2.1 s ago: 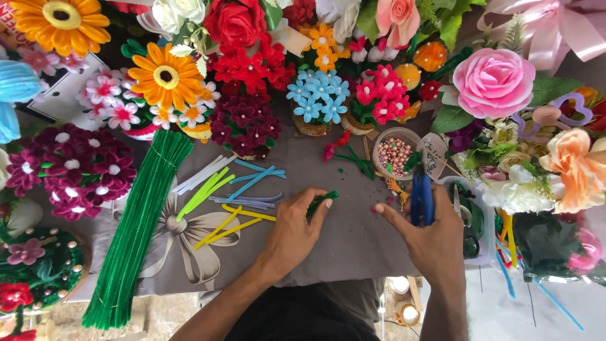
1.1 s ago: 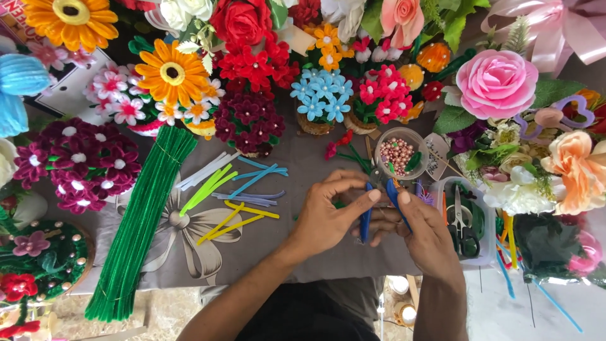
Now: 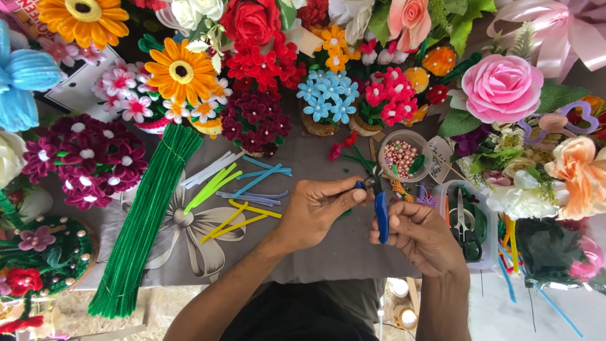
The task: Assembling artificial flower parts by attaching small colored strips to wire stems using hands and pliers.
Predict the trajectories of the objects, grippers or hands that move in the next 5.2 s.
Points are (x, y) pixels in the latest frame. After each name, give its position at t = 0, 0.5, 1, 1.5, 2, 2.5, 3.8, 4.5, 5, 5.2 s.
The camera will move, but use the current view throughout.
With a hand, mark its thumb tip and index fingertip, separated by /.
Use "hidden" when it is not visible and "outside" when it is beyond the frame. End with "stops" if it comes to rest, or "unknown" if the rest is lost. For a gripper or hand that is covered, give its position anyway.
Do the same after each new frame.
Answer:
blue-handled cutting pliers: (377, 201) (376, 204) (370, 203) (360, 174) (360, 169) (389, 212) (364, 216) stops
long green pipe cleaner: hidden hidden hidden hidden hidden hidden hidden (151, 218) (140, 230) (153, 222)
left hand: (365, 192)/(370, 176) (361, 192)/(373, 189) (361, 189)/(375, 187) (348, 169)/(362, 168) (345, 164)/(356, 155) (390, 212)/(387, 211) (139, 223)/(144, 212) (138, 237)/(139, 215) stops
right hand: (390, 219)/(383, 219) (391, 223)/(381, 223) (366, 235)/(359, 229) (376, 208)/(363, 205) (372, 257)/(362, 260) (386, 280)/(423, 230) (403, 225)/(416, 232) (147, 223)/(151, 236) (131, 254)/(147, 275) (127, 271)/(152, 287)

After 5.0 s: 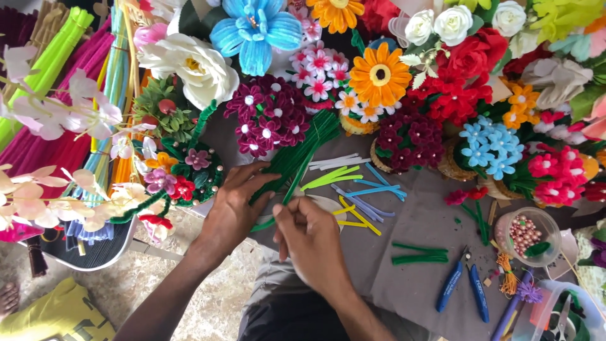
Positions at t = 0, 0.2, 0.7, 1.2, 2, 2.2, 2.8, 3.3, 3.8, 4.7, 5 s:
long green pipe cleaner: (290, 192) (315, 193) (336, 247) (354, 254) (364, 258) (362, 259) (366, 264) (395, 252) (399, 250) (409, 245) (409, 245)
short green pipe cleaner piece: (420, 248) (420, 248) (420, 248) (420, 248) (426, 244) (427, 245) (420, 247) (444, 258) (431, 232) (434, 220) (434, 219)
left hand: (272, 195)/(276, 174) (272, 194)/(278, 175) (326, 222)/(338, 215) (384, 227)/(397, 236) (391, 235)/(400, 240) (392, 235)/(401, 241) (403, 235)/(408, 237) (437, 245)/(436, 249) (441, 242)/(442, 224) (449, 230)/(444, 243) (449, 230)/(446, 241)
right hand: (276, 209)/(281, 233) (284, 225)/(292, 248) (331, 279)/(328, 293) (421, 273)/(421, 263) (418, 245)/(415, 245) (421, 250)/(416, 248) (428, 255)/(423, 249) (441, 260)/(445, 249) (449, 261)/(454, 252) (456, 259)/(455, 254) (456, 258)/(455, 253)

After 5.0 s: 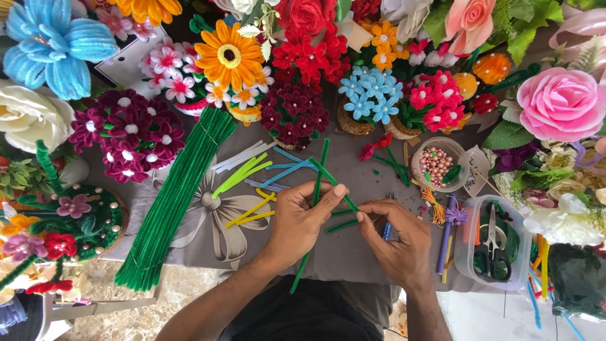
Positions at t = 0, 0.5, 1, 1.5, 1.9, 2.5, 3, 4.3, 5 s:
long green pipe cleaner: (312, 218) (315, 220) (319, 222) (323, 229) (324, 231) (323, 232) (325, 235) stops
short green pipe cleaner piece: (334, 184) (338, 188) (349, 203) (365, 204) (358, 200) (358, 193) (362, 195) (377, 193) (376, 195)
left hand: (341, 190)/(346, 201) (346, 194)/(347, 208) (357, 211)/(356, 220) (345, 198)/(362, 205) (349, 203)/(358, 204) (351, 205)/(359, 206) (351, 207)/(358, 201) (345, 215)/(351, 209) (347, 218)/(351, 218)
right hand: (359, 215)/(357, 210) (364, 211)/(363, 216) (367, 212)/(367, 198) (361, 191)/(359, 193) (361, 187)/(362, 184) (362, 189)/(360, 182) (364, 190)/(358, 189) (384, 177)/(377, 183) (381, 178)/(376, 184)

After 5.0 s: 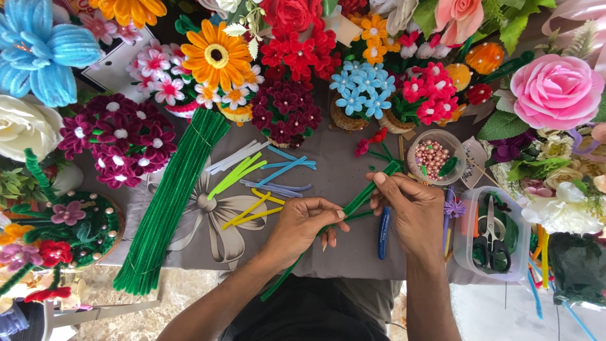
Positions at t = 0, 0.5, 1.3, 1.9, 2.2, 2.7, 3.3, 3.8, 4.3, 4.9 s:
blue-handled cutting pliers: (385, 227) (385, 227) (385, 227) (375, 225) (372, 223) (373, 225) (371, 226) (369, 231) (373, 225) (374, 227)
long green pipe cleaner: (324, 229) (312, 222) (318, 222) (328, 207) (332, 206) (331, 208) (325, 210) (324, 214) (289, 248) (336, 240)
short green pipe cleaner piece: (371, 190) (369, 195) (326, 188) stops
left hand: (343, 215)/(347, 215) (326, 207)/(330, 208) (335, 207)/(336, 213) (340, 203)/(343, 205) (342, 205)/(346, 207) (342, 206)/(344, 210) (343, 207)/(344, 210) (342, 210)/(344, 214) (321, 191)/(330, 191) (314, 163)/(322, 163)
right hand: (375, 174)/(370, 179) (376, 175)/(368, 183) (378, 240)/(417, 220) (372, 238)/(376, 220) (369, 235)/(373, 216) (371, 235)/(375, 223) (368, 235)/(376, 226) (366, 236)/(373, 235) (363, 238)/(383, 217) (364, 235)/(377, 207)

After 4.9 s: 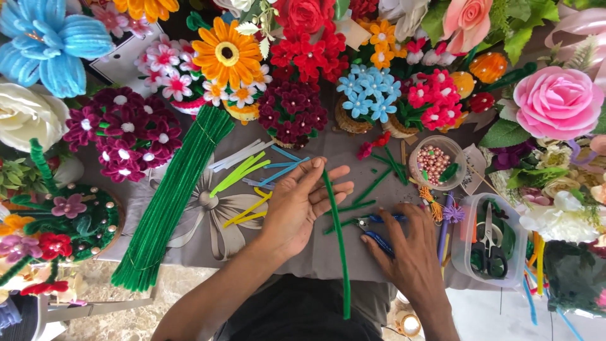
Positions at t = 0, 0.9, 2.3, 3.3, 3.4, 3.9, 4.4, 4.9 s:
long green pipe cleaner: (340, 242) (344, 206) (340, 204) (333, 232) (333, 232) (332, 230) (342, 208) (353, 198)
left hand: (321, 164)/(328, 165) (348, 190)/(356, 180) (347, 189)/(355, 182) (357, 221)/(362, 215) (356, 223)/(362, 219) (353, 218)/(360, 217) (351, 208)/(364, 205) (337, 201)/(349, 207)
right hand: (366, 237)/(380, 210) (352, 209)/(348, 226) (341, 208)/(343, 225) (362, 213)/(356, 207) (362, 215)/(357, 210) (363, 211)/(358, 211) (366, 197)/(362, 199) (377, 185)/(373, 189)

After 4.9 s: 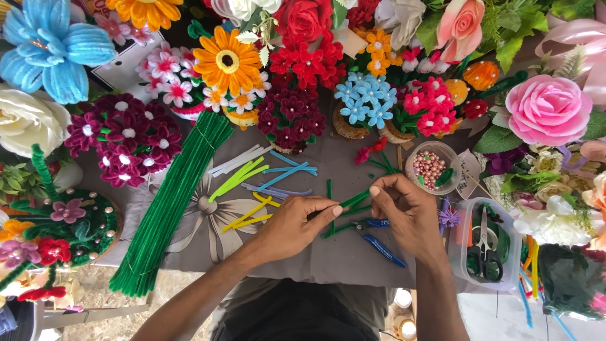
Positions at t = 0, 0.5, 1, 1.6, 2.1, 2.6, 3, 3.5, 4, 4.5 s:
blue-handled cutting pliers: (376, 235) (376, 235) (376, 235) (376, 236) (377, 236) (376, 228) (365, 226) (369, 228) (368, 233) (365, 243)
long green pipe cleaner: (350, 203) (351, 199) (352, 195) (334, 200) (322, 206) (328, 200) (328, 201) (329, 203) (328, 203) (328, 211)
left hand: (335, 206)/(347, 212) (333, 210)/(345, 213) (328, 203)/(339, 201) (329, 188)/(335, 184) (334, 196)/(341, 190) (342, 199)/(347, 187) (343, 200)/(347, 189) (345, 205)/(349, 191) (343, 202)/(351, 200) (342, 214)/(349, 208)
right hand: (374, 189)/(370, 194) (376, 186)/(372, 190) (381, 188)/(377, 190) (367, 247)/(381, 220) (374, 252)/(386, 224) (384, 228)/(354, 237) (375, 222)/(348, 236) (375, 220)/(356, 244) (376, 225)/(354, 248) (375, 232)/(354, 254)

